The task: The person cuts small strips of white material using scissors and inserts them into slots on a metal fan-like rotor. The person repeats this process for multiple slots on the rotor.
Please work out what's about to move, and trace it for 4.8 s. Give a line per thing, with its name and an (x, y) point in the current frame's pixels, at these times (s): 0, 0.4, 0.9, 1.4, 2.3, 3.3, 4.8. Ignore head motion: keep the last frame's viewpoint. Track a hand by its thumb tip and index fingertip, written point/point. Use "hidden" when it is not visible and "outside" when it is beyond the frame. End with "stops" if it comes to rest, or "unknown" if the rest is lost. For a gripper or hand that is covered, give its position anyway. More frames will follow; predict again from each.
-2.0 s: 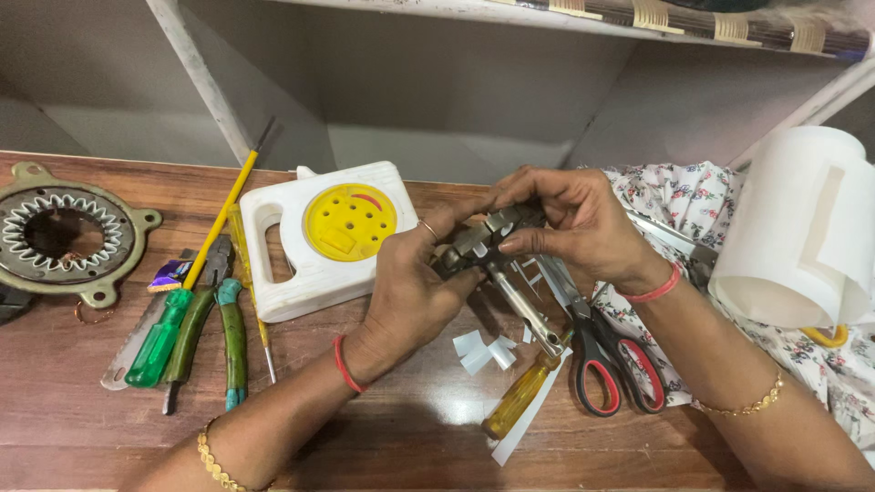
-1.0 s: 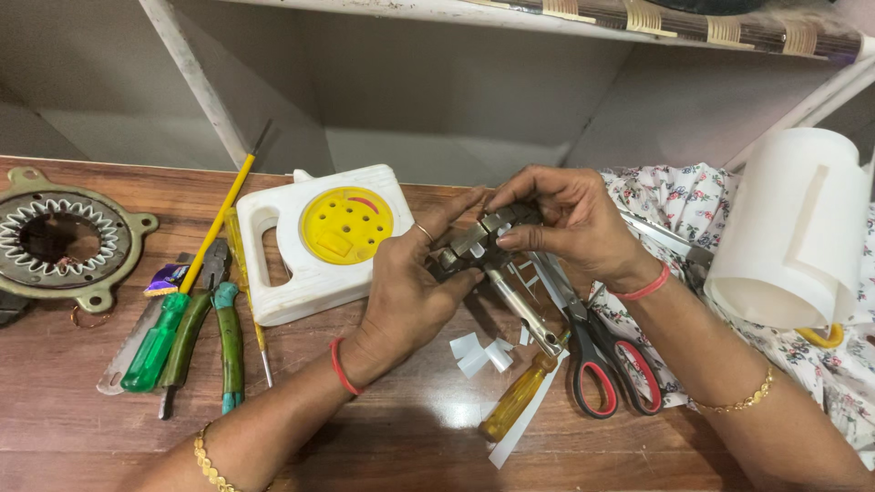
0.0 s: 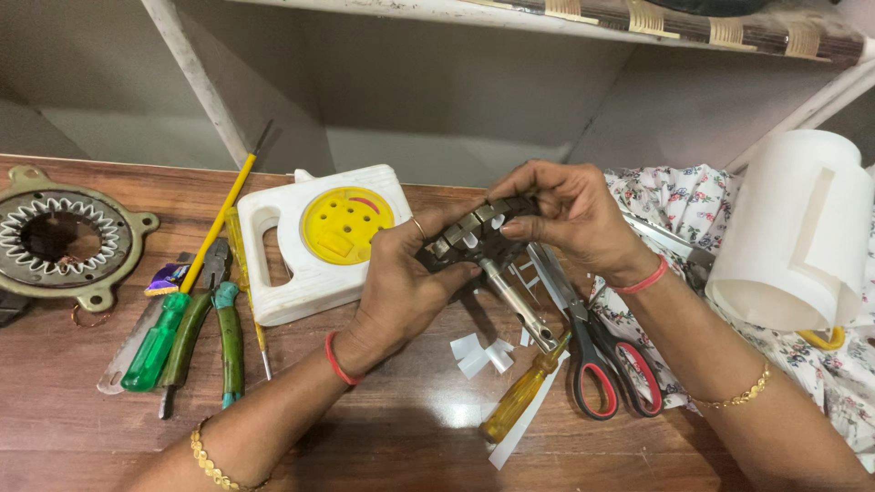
slotted metal rotor with shaft: (479, 243) (479, 244) (476, 246) (477, 248) (475, 243) (469, 237) (439, 244)
small folded white insulation piece: (498, 221) (499, 223) (497, 226) (498, 227) (490, 215) (522, 218) hidden
left hand: (479, 270)/(476, 208) (476, 272)/(475, 221) (478, 273)/(476, 218) (481, 274)/(478, 220) (471, 266)/(469, 202) (474, 271)/(467, 193) (438, 237)/(418, 210)
right hand: (508, 230)/(495, 197) (503, 231)/(495, 207) (500, 228)/(492, 208) (502, 230)/(492, 210) (503, 241)/(486, 190) (506, 231)/(497, 204) (477, 356)/(491, 328)

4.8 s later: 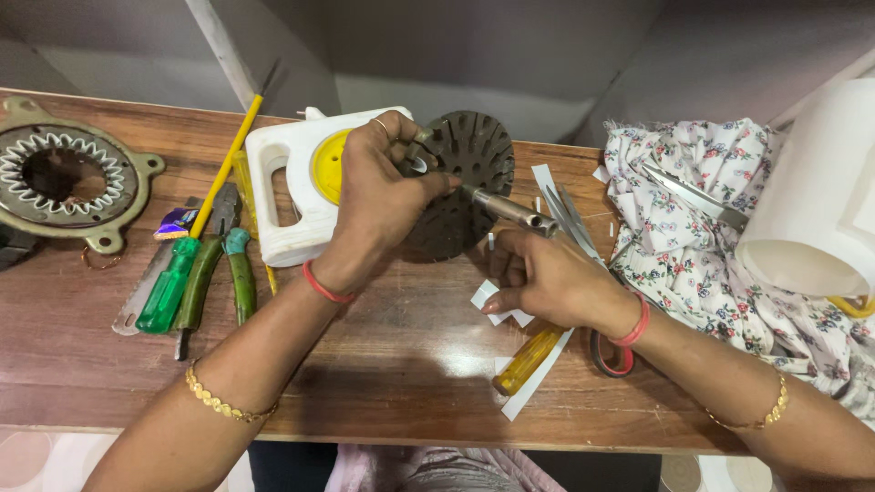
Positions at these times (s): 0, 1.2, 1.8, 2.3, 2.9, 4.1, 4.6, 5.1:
slotted metal rotor with shaft: (455, 187) (464, 213) (464, 224) (471, 232) stops
long white insulation strip: (561, 219) (561, 219) (561, 219) (561, 219) (561, 219) (561, 219) (575, 199) (572, 208)
small folded white insulation piece: hidden (556, 205) (570, 169) (560, 186) (530, 182) (509, 170) (505, 177) (508, 159)
left hand: (454, 180)/(434, 149) (445, 200)/(426, 185) (456, 206)/(386, 179) (461, 140)/(447, 132) (521, 184)/(517, 181) (503, 176)/(512, 157) (508, 177)/(509, 148) (514, 160)/(514, 149)
right hand: (488, 310)/(504, 282) (555, 221)/(556, 210) (571, 181)/(575, 174) (563, 197)/(566, 187) (534, 206)/(532, 197) (570, 218)/(584, 188) (561, 245)/(584, 227) (565, 229)/(575, 215)

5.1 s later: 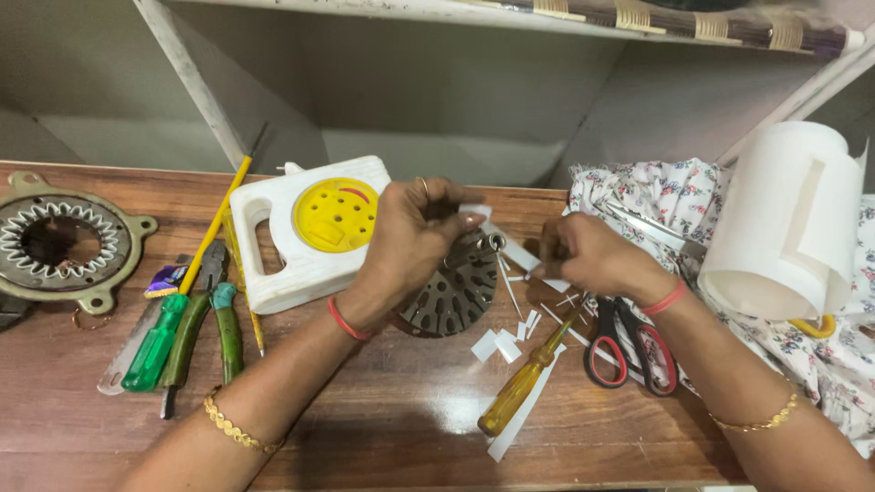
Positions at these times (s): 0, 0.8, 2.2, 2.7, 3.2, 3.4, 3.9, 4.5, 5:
long white insulation strip: (524, 258) (604, 190) (603, 187) (597, 186) (591, 185) (591, 185) (594, 183) (590, 181) (584, 184)
small folded white insulation piece: (474, 213) (509, 216) stops
left hand: (480, 214)/(480, 205) (501, 212)/(489, 211) (506, 224)/(506, 213) (505, 221)/(509, 214) (505, 220)/(509, 211) (504, 218)/(509, 210) (506, 223)/(507, 215) (507, 222)/(511, 214) (508, 221)/(507, 221)
right hand: (538, 270)/(546, 257) (546, 216)/(546, 213) (540, 216)/(537, 213) (534, 223)/(526, 212) (532, 222)/(528, 208) (531, 223)/(528, 211) (532, 221)/(521, 217) (534, 219)/(521, 214) (527, 221)/(515, 221)

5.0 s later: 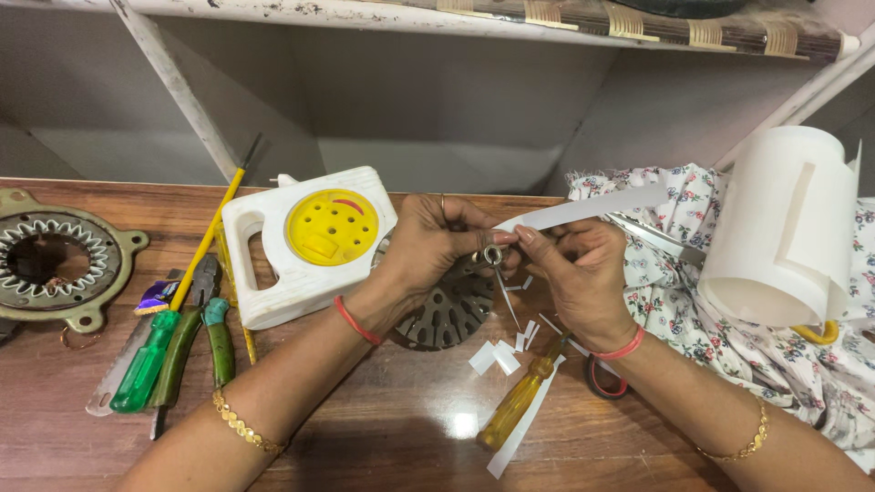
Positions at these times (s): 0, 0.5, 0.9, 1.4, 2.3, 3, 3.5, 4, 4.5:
black and red scissors: (608, 339) (608, 339) (602, 314) (639, 322) (531, 303) (517, 305) (527, 306) (520, 304) (517, 305)
long white insulation strip: (582, 208) (562, 204) (564, 202) (565, 200) (569, 204) (573, 212) stops
left hand: (504, 234)/(504, 234) (492, 239)/(491, 233) (491, 240)/(486, 235) (495, 236)/(489, 234) (496, 238)/(489, 233) (496, 241)/(490, 238) stops
right hand: (523, 233)/(512, 233) (593, 315)/(622, 301) (615, 369)/(624, 314) (677, 376)/(678, 324) (598, 354)/(551, 330) (588, 351)/(536, 325) (577, 358)/(548, 331) (577, 355)/(544, 328) (586, 356)/(542, 335)

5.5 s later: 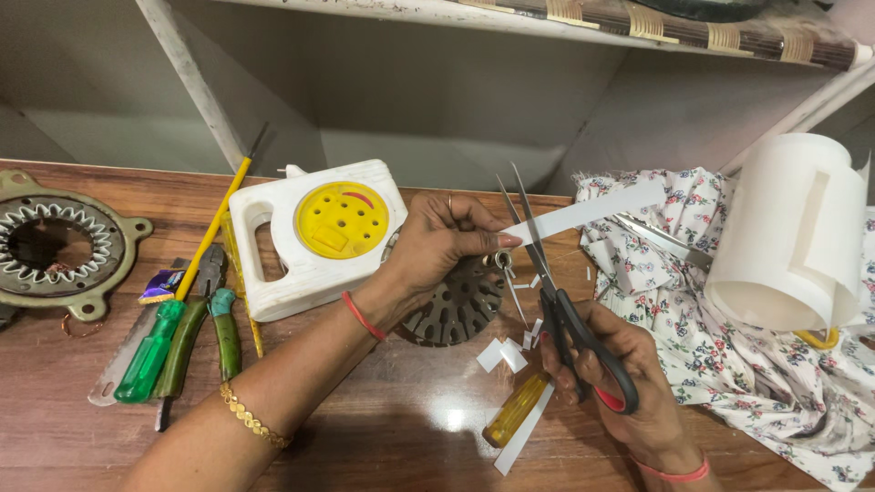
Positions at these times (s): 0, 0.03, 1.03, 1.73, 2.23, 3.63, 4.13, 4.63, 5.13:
black and red scissors: (555, 298) (555, 298) (555, 302) (549, 316) (552, 333) (600, 344) stops
long white insulation strip: (582, 212) (582, 212) (583, 213) (583, 230) (573, 260) stops
small flat white insulation piece: hidden hidden hidden hidden (526, 246) (523, 259) (528, 259) (533, 310) (533, 310)
right hand: (586, 352)/(551, 327) (586, 352)/(552, 327) (588, 353)/(553, 334) (556, 377)/(548, 346) (548, 403)/(559, 349) (534, 258)/(528, 254) (543, 262)/(531, 254) (517, 271)/(526, 234) (524, 255)/(530, 242)

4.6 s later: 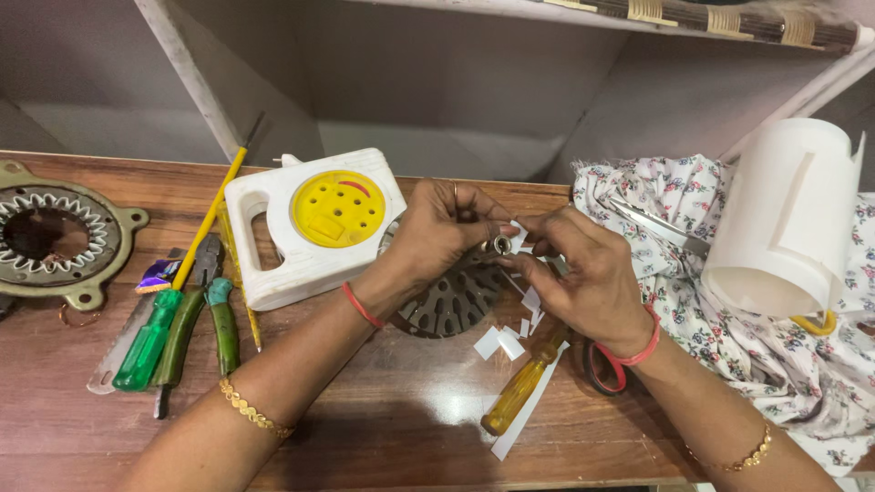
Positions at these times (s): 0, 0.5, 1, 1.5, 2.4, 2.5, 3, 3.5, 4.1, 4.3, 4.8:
slotted metal rotor with shaft: (446, 277) (446, 277) (444, 267) (448, 267) (494, 248) (494, 250) (495, 257) (498, 258) (502, 273) stops
small folded white insulation piece: (517, 235) (513, 236) (501, 239) (492, 241) (505, 235) (505, 240) (514, 254) (508, 262) (517, 280) (520, 266) (520, 267)
left hand: (506, 229)/(506, 225) (505, 229)/(508, 226) (427, 280)/(375, 228) (437, 265)/(400, 229) (492, 266)/(473, 165) (491, 267)/(477, 167) (494, 281)/(486, 187) (491, 286)/(490, 195) (500, 294)/(485, 192) stops
right hand: (515, 260)/(524, 223) (522, 244)/(528, 231) (517, 251)/(519, 245) (504, 254)/(500, 247) (518, 244)/(519, 247) (520, 246)/(522, 247) (527, 260)/(528, 261) (529, 265)/(532, 263) (537, 293)/(543, 240) (528, 289)/(516, 240) (525, 281)/(513, 249)

